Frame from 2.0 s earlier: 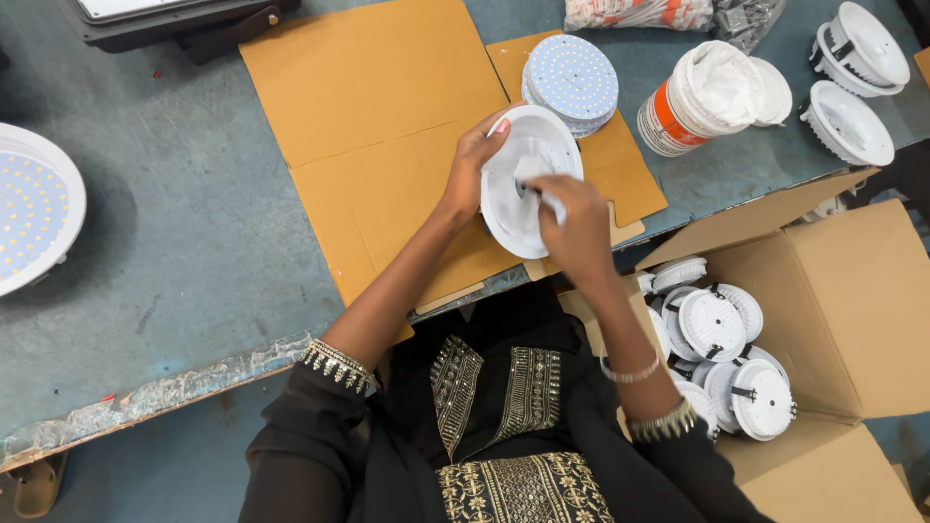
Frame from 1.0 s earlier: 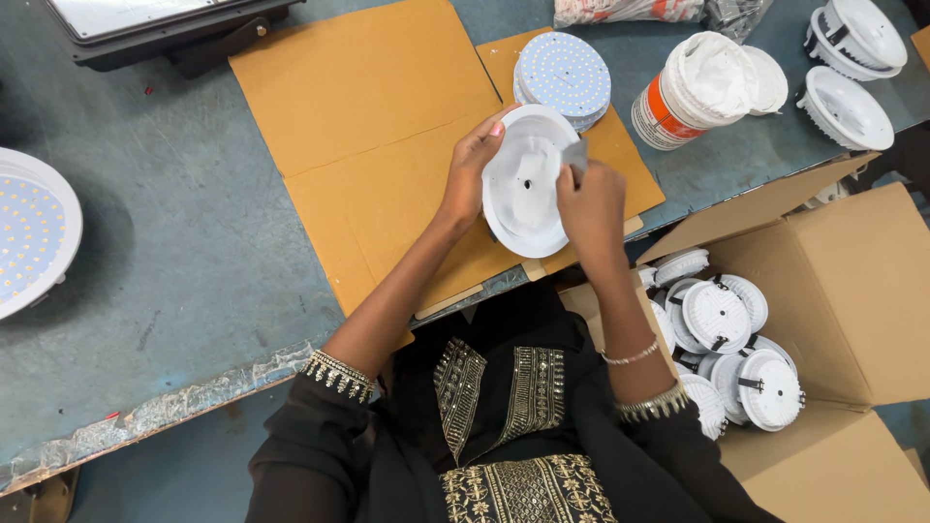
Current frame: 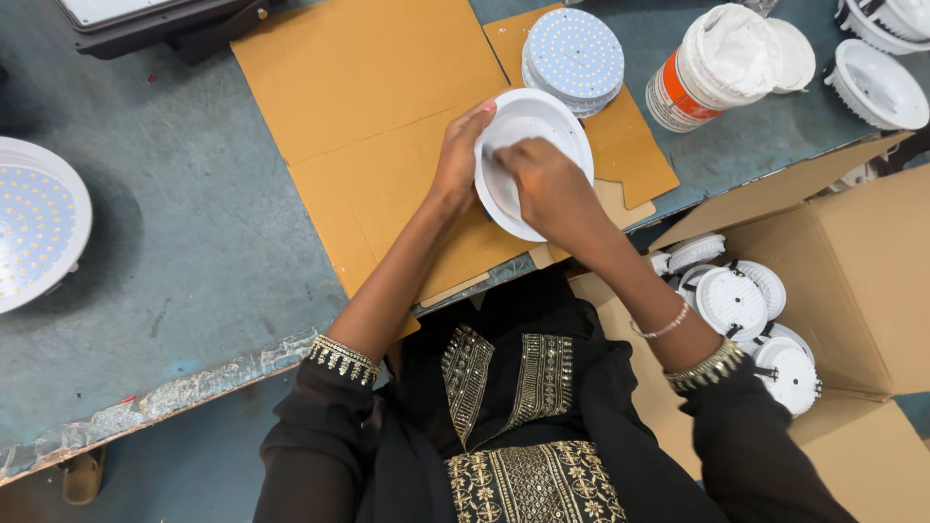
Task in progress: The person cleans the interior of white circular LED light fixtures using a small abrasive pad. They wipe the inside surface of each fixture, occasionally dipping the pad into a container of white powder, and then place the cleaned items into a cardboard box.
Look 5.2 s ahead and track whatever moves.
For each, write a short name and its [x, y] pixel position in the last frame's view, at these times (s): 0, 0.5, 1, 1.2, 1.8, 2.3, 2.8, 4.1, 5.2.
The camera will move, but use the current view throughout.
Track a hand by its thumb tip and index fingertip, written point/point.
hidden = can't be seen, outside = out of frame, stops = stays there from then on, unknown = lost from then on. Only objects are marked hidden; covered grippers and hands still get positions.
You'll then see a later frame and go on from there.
flat metal scraper: [498, 154] [585, 193] [516, 183] [505, 192] [550, 135] [562, 133] [563, 238] [577, 169] [716, 38]
left hand: [489, 107]/[513, 102] [490, 109]/[517, 99] [494, 110]/[520, 99] [495, 109]/[521, 99] [497, 111]/[525, 105] [497, 111]/[524, 107] [495, 113]/[520, 107] [455, 98]/[487, 99] [607, 101]/outside
right hand: [521, 178]/[502, 157] [604, 211]/[575, 185] [522, 203]/[506, 174] [525, 209]/[502, 188] [566, 155]/[551, 130] [559, 148]/[556, 132] [583, 237]/[546, 216] [595, 176]/[590, 164] [721, 35]/[748, 11]

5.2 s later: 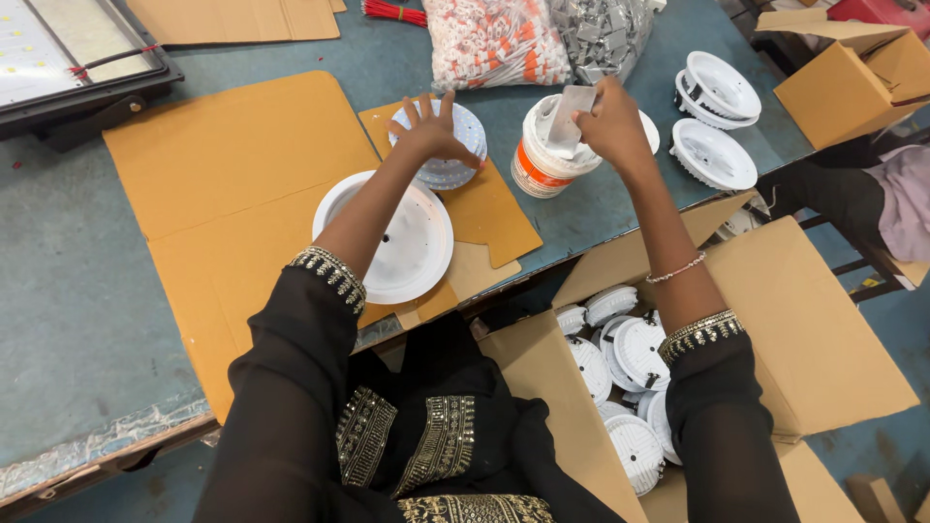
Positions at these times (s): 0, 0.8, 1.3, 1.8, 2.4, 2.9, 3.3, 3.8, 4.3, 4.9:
flat metal scraper: [571, 116] [579, 97] [570, 104] [594, 115] [443, 138] [339, 180] [342, 207] [366, 164] [386, 158] [370, 209]
round LED plate: [440, 137] [250, 145] [266, 149] [281, 155] [337, 175] [339, 174] [346, 179] [358, 185] [367, 191] [365, 193]
left hand: [486, 170]/[452, 84] [151, 137]/[255, 95] [168, 136]/[274, 96] [190, 136]/[302, 107] [266, 145]/[367, 132] [278, 156]/[374, 141] [285, 157]/[372, 145] [320, 160]/[380, 158] [329, 161]/[394, 163] [328, 161]/[398, 167]
right hand: [574, 114]/[592, 95] [578, 96]/[584, 78] [567, 105]/[566, 89] [596, 111]/[603, 101] [457, 146]/[451, 121] [349, 219]/[332, 181] [368, 237]/[341, 211] [375, 177]/[354, 148] [397, 168]/[383, 144] [374, 215]/[361, 192]

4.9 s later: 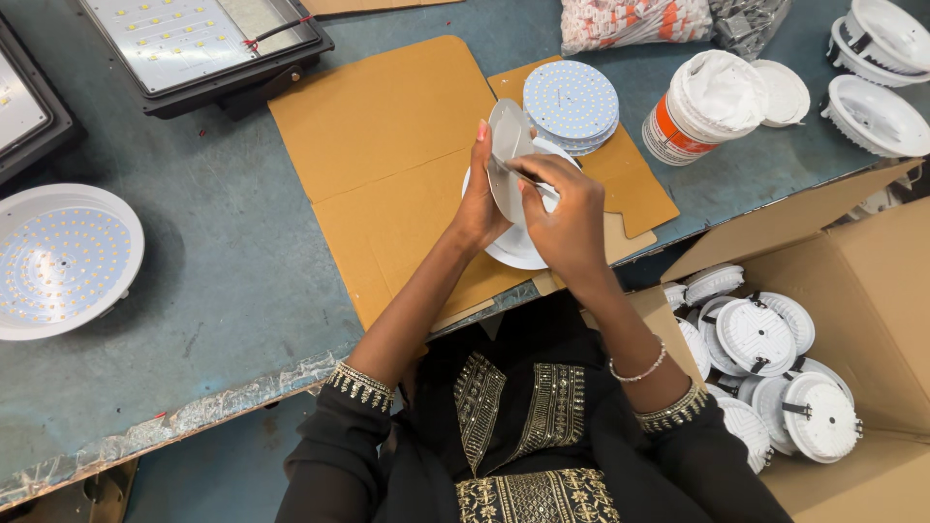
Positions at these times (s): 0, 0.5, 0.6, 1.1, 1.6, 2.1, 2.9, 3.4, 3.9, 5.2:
flat metal scraper: [523, 176] [504, 182] [509, 178] [557, 177] [530, 158] [566, 157] [543, 147] [545, 146] [531, 221] [530, 203]
left hand: [473, 128]/[534, 134] [452, 116]/[543, 133] [453, 116]/[540, 129] [453, 119]/[534, 130] [466, 131]/[529, 128] [465, 137]/[520, 122] [484, 149]/[527, 122] [480, 140]/[536, 137] [464, 129]/[544, 145] [444, 127]/[525, 127]
right hand: [526, 182]/[516, 159] [534, 191]/[500, 177] [534, 197]/[506, 183] [566, 185]/[553, 164] [546, 179]/[534, 152] [547, 165]/[550, 159] [531, 150]/[535, 144] [530, 157]/[537, 145] [535, 219]/[521, 192] [539, 209]/[533, 186]

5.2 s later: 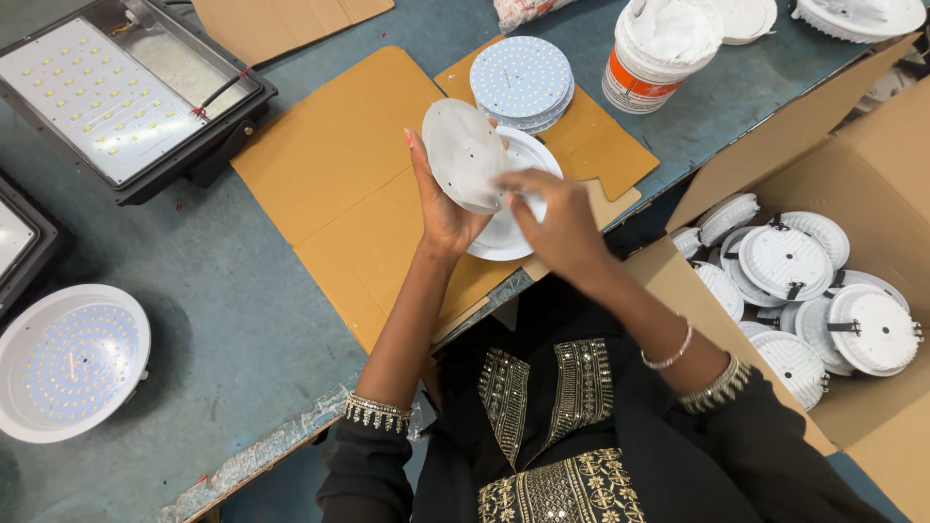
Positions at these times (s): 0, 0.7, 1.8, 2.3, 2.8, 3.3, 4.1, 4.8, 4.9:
white round light housing: [509, 196] [509, 196] [509, 196] [495, 191] [445, 170] [210, 269] hidden hidden hidden
flat metal scraper: [503, 189] [506, 135] [581, 126] [575, 126] [578, 109] [579, 112] [393, 212] [373, 253] [374, 252]
round LED plate: [465, 155] [471, 158] [506, 190] [489, 196] [449, 171] [218, 276] hidden hidden hidden
left hand: [399, 137]/[480, 114] [407, 140]/[478, 116] [541, 245]/[531, 169] [468, 182]/[437, 144] [407, 166]/[405, 152] [176, 291]/[173, 284] [402, 241]/[411, 252] [381, 274]/[382, 283] [385, 273]/[382, 275]
right hand: [513, 193]/[501, 171] [507, 149]/[494, 129] [579, 130]/[575, 126] [576, 127]/[574, 119] [575, 106]/[583, 96] [580, 109]/[579, 97] [573, 231]/[555, 209] [774, 267]/[798, 241] [752, 277]/[778, 254]

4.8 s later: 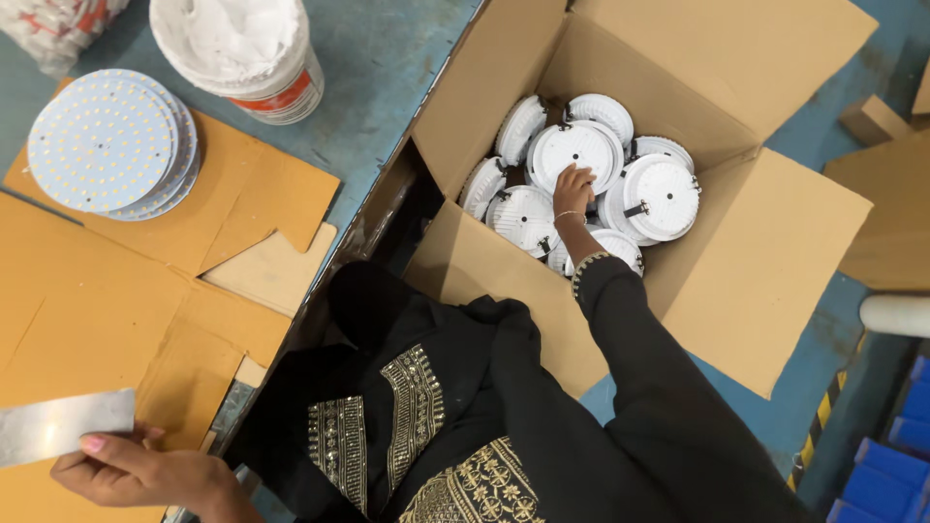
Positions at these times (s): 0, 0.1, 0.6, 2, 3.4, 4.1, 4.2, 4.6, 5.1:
flat metal scraper: [65, 426] [62, 428] [66, 418] [215, 229] outside outside outside outside outside
white round light housing: [573, 158] [562, 169] [538, 199] [173, 297] [165, 307] stops
left hand: [85, 448]/[111, 440] [86, 448]/[101, 436] [97, 438]/[124, 427] [58, 288]/[125, 258] outside/[98, 258] [9, 302]/[104, 257] stops
right hand: [566, 171]/[576, 138] [554, 187]/[567, 156] [579, 178]/[575, 173] [232, 244]/[221, 232] outside outside outside outside outside

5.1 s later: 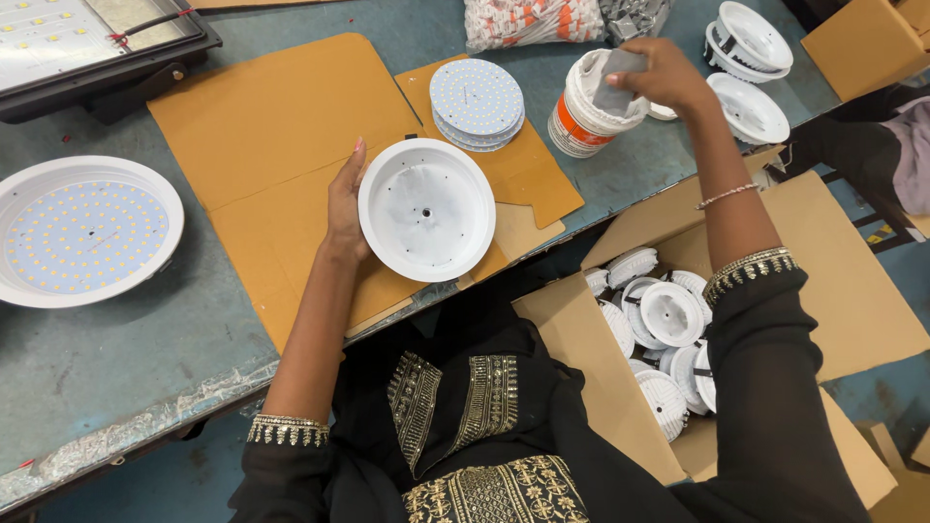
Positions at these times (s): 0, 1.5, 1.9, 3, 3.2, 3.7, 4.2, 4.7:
flat metal scraper: [619, 81] [497, 142] [447, 183] [438, 173] [423, 213] [450, 230] [443, 221] [428, 225]
white round light housing: [426, 209] [421, 188] [432, 187] [435, 190] [436, 188] [429, 186] [436, 192] [434, 192]
left hand: [356, 144]/[406, 158] [365, 144]/[397, 138] [396, 165]/[400, 131] [412, 176]/[417, 122] [402, 168]/[414, 120] [385, 155]/[403, 119] [408, 182]/[408, 129] [404, 191]/[385, 125]
right hand: [605, 78]/[608, 62] [511, 152]/[506, 127] [458, 219]/[441, 186] [434, 185]/[425, 158] [435, 223]/[409, 196] [477, 234]/[446, 222] [462, 234]/[455, 212] [431, 231]/[431, 212]

